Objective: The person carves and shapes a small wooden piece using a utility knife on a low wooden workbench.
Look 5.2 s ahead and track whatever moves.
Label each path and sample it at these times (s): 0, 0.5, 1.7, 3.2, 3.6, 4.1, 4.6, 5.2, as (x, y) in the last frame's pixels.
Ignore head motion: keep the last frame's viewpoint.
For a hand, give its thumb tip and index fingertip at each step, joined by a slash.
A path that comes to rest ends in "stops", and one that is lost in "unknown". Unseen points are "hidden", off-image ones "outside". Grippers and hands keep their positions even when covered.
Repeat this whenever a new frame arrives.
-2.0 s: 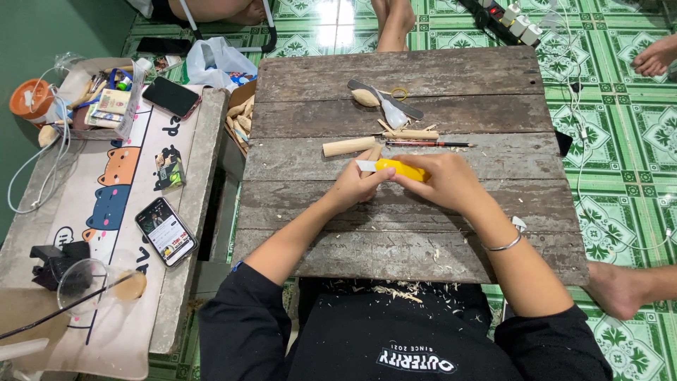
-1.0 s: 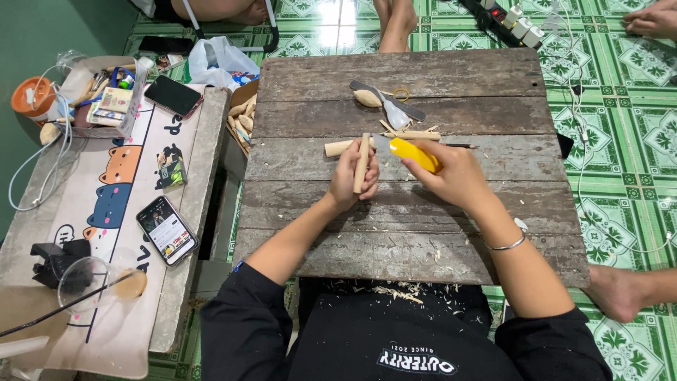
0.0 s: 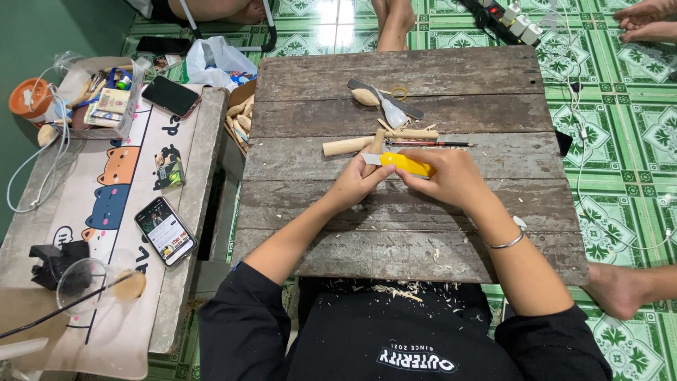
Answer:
yellow utility knife: (400, 163) (400, 162) (396, 164) (388, 155) (393, 165) (392, 161) (414, 141) (399, 155)
small partly carved wooden stick: (373, 151) (373, 152) (370, 153) (361, 160) (368, 155) (365, 156) (368, 151) (367, 158)
left hand: (396, 165)/(386, 162) (399, 155)/(390, 158) (392, 159)/(384, 151) (384, 152)/(363, 173) (399, 164)/(380, 163) (394, 158)/(377, 168) (374, 146)/(384, 146) (395, 155)/(378, 168)
right hand: (401, 174)/(401, 155) (400, 174)/(402, 153) (396, 174)/(396, 154) (387, 167)/(387, 144) (395, 177)/(394, 157) (394, 172)/(393, 153) (412, 158)/(416, 134) (403, 169)/(402, 148)

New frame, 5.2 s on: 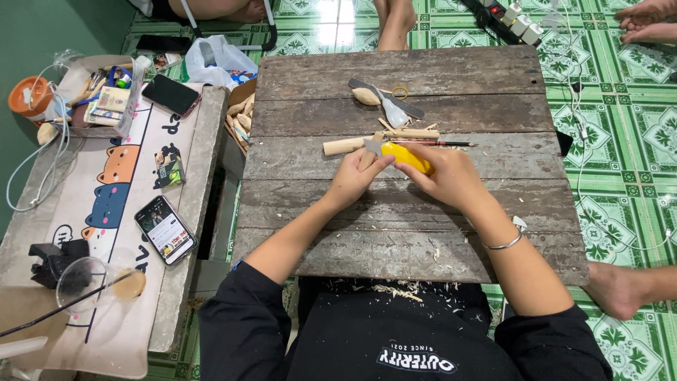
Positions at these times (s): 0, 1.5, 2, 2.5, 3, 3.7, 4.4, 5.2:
yellow utility knife: (400, 155) (391, 153) (396, 159) (392, 153) (396, 159) (419, 133) (397, 160) (397, 159)
left hand: (396, 155)/(379, 168) (387, 149)/(367, 170) (396, 158)/(374, 168) (386, 150)/(365, 171) (390, 158)/(386, 154) (370, 151)/(380, 144) (395, 162)/(383, 170) (396, 157)/(384, 160)
right hand: (404, 169)/(403, 147) (393, 168)/(396, 146) (400, 171)/(400, 150) (392, 168)/(396, 145) (400, 171)/(402, 152) (416, 147)/(424, 127) (402, 174)/(399, 154) (403, 173)/(399, 151)

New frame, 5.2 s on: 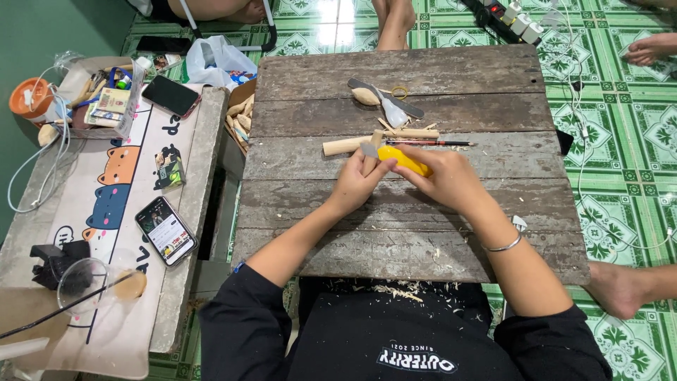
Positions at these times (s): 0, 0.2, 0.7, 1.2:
yellow utility knife: (397, 159) (398, 163) (395, 158) (411, 133)
small partly carved wooden stick: (371, 155) (373, 153) (370, 151) (382, 167)
left hand: (396, 157)/(384, 160) (397, 164)/(385, 156) (401, 155)/(371, 164) (399, 179)/(387, 180)
right hand: (402, 172)/(399, 150) (403, 174)/(399, 152) (402, 171)/(399, 150) (412, 148)/(420, 131)

